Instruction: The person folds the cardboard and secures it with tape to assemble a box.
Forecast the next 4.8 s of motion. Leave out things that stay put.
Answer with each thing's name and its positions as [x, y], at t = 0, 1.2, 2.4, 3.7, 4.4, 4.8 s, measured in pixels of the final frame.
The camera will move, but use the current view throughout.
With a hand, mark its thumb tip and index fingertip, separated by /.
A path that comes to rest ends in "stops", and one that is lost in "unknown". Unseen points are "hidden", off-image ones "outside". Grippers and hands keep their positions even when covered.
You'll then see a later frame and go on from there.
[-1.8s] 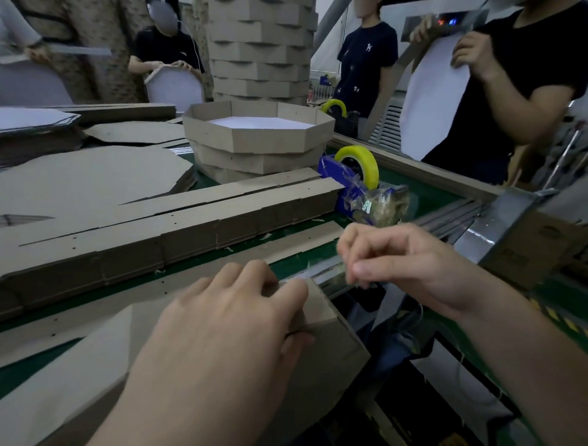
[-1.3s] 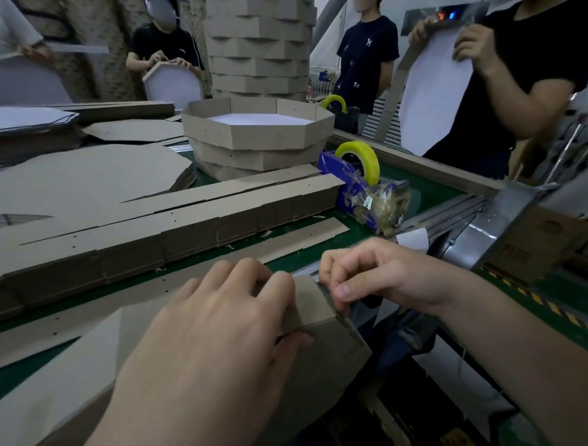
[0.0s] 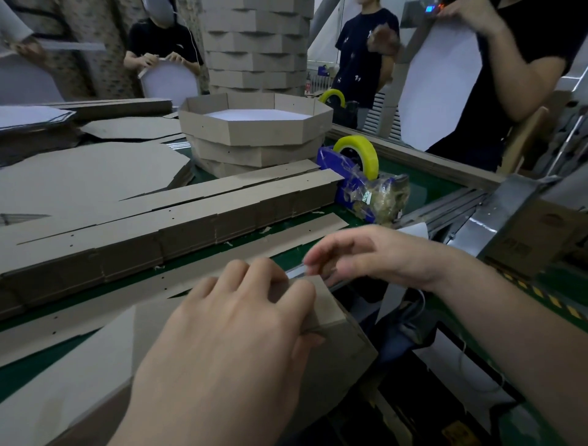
octagonal cardboard tray: [317, 368] [318, 351] [316, 350] [311, 362] stops
piece of clear tape: hidden hidden [401, 190] [316, 283] [316, 290] [313, 293]
left hand: [320, 348]/[297, 329] [316, 348]/[290, 317] [315, 324]/[289, 312] [261, 313]/[245, 319] [302, 336]/[286, 313] [291, 341]/[279, 309]
right hand: [331, 284]/[309, 267] [389, 176]/[394, 177] [405, 196]/[405, 198] [311, 280]/[316, 282] [304, 292]/[336, 290] [295, 292]/[325, 298]

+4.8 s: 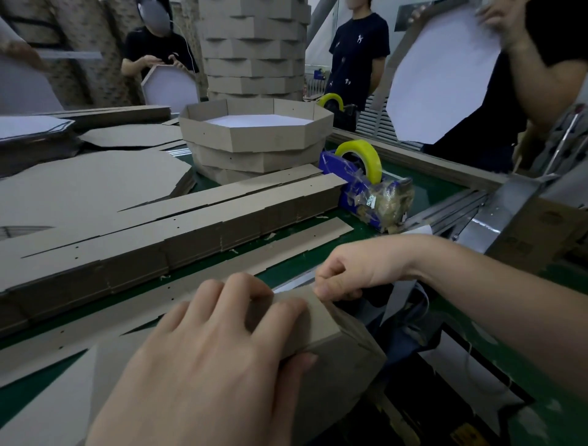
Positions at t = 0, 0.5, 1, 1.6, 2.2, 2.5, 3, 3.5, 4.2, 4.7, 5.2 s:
octagonal cardboard tray: [323, 372] [322, 377] [299, 408] hidden outside [183, 7] [243, 96] [245, 88] [249, 101] [259, 103] [259, 103]
octagonal cardboard sheet: [92, 185] [92, 185] [92, 185] [92, 185] [92, 185] [92, 185] [92, 185] [92, 185] [92, 185] [92, 185] [1, 139]
left hand: [307, 354]/[291, 319] [307, 357]/[297, 316] [288, 386]/[265, 306] unknown
right hand: [306, 301]/[335, 306] [301, 293]/[318, 305] [287, 323]/[253, 280] unknown

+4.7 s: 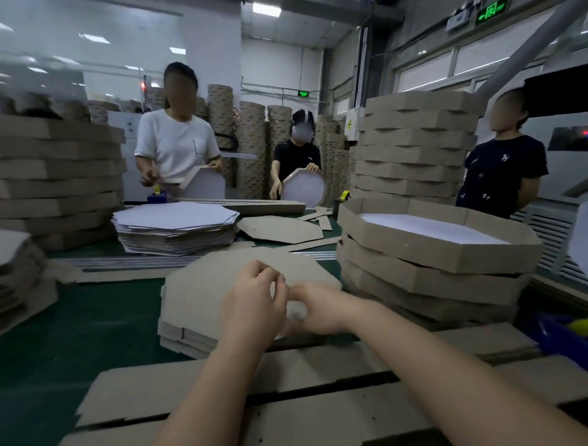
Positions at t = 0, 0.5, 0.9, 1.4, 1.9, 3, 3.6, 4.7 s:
octagonal cardboard sheet: [230, 280] [245, 284] [244, 271] hidden hidden hidden outside outside
long creased cardboard strip: [331, 410] [331, 410] [331, 410] [331, 410] [331, 410] [364, 402] [379, 384] hidden
left hand: [279, 276]/[280, 282] [266, 265]/[268, 272] [194, 260]/[174, 265] unknown
right hand: [285, 326]/[281, 307] [279, 321]/[280, 312] [293, 278]/[274, 275] unknown

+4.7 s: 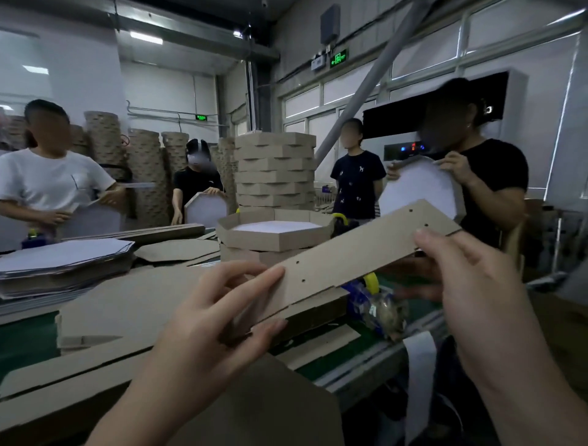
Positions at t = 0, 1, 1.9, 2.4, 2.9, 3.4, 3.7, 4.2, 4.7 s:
octagonal cardboard sheet: [266, 409] [266, 409] [257, 416] [248, 421] [245, 422] [254, 431] [256, 432] [270, 437] [296, 421]
long creased cardboard strip: [345, 257] [281, 330] [258, 350] [248, 369] [241, 378] [249, 382] [253, 379] [280, 376] [301, 371]
left hand: [276, 317]/[282, 268] [247, 372]/[266, 329] [221, 405]/[192, 359] [230, 421]/[183, 320] [238, 431]/[202, 330] [231, 429]/[233, 370] [229, 404]/[242, 371] [272, 389]/[284, 377] [284, 381]/[295, 373]
right hand: [408, 228]/[391, 233] [331, 359]/[321, 381] [286, 353]/[275, 333] [277, 375]/[267, 353] [279, 387]/[261, 359] [282, 394]/[262, 362] [284, 395]/[266, 362] [294, 392]/[278, 360] [362, 288]/[359, 293]

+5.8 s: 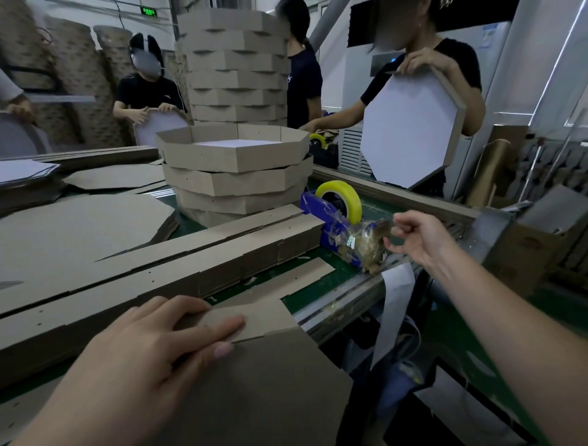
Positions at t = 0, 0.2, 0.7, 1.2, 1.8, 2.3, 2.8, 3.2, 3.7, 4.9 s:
octagonal cardboard sheet: [257, 395] [257, 397] [255, 407] [223, 435] outside outside [210, 445] outside outside outside
long creased cardboard strip: [262, 318] [264, 319] [265, 320] [249, 319] [247, 326] [253, 326] [254, 325] [250, 325] [257, 336] [270, 362]
piece of clear tape: [380, 226] [385, 233] [384, 254] [239, 308] [231, 352] [235, 349] hidden hidden hidden hidden
left hand: [229, 330]/[246, 322] [233, 335]/[257, 316] [235, 336]/[251, 322] [228, 349]/[234, 342] [218, 352]/[223, 338] [236, 340]/[252, 332] [248, 344]/[229, 352] [233, 389]/[233, 347] [271, 379]/[280, 343] [248, 403]/[270, 372]
right hand: [391, 219]/[404, 223] [398, 228]/[415, 236] [392, 249]/[391, 251] [239, 338]/[244, 339] [236, 344]/[237, 376] [230, 363]/[224, 378] [249, 396]/[226, 436] [271, 319]/[265, 293] [288, 318]/[260, 326] [280, 333]/[281, 351]

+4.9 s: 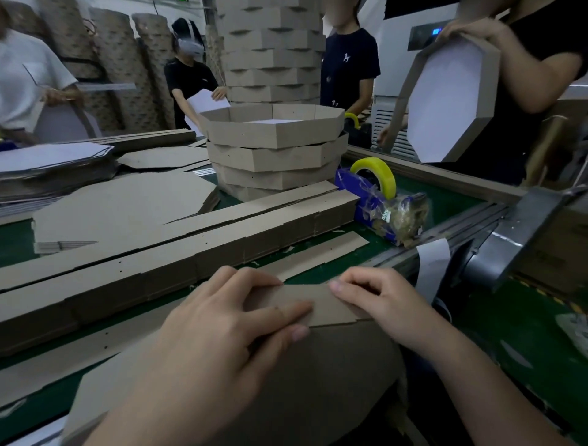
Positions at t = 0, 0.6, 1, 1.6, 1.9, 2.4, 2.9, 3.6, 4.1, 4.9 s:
octagonal cardboard sheet: [294, 391] [283, 386] [279, 378] [291, 368] [298, 356] [287, 359] [292, 355] [294, 356] [290, 360] [271, 367]
long creased cardboard strip: [317, 305] [306, 303] [302, 300] [319, 292] [324, 292] [323, 284] [329, 284] [328, 284] [328, 280] [317, 279]
piece of clear tape: hidden hidden hidden hidden hidden hidden hidden [421, 207] [371, 237] [305, 297]
left hand: [304, 327]/[319, 311] [286, 322]/[295, 310] [282, 324]/[293, 311] [307, 306]/[314, 296] [309, 308]/[317, 298] [308, 294]/[318, 287] [311, 294]/[320, 290] [307, 294]/[316, 289] [312, 293]/[311, 292] [298, 292]/[298, 292]
right hand: [324, 285]/[323, 302] [313, 282]/[319, 304] [316, 281]/[320, 302] [329, 274]/[330, 294] [328, 276]/[323, 294] [413, 173]/[409, 179] [403, 188]/[406, 192] [434, 210]/[444, 215] [373, 242]/[371, 247] [310, 292]/[304, 317]

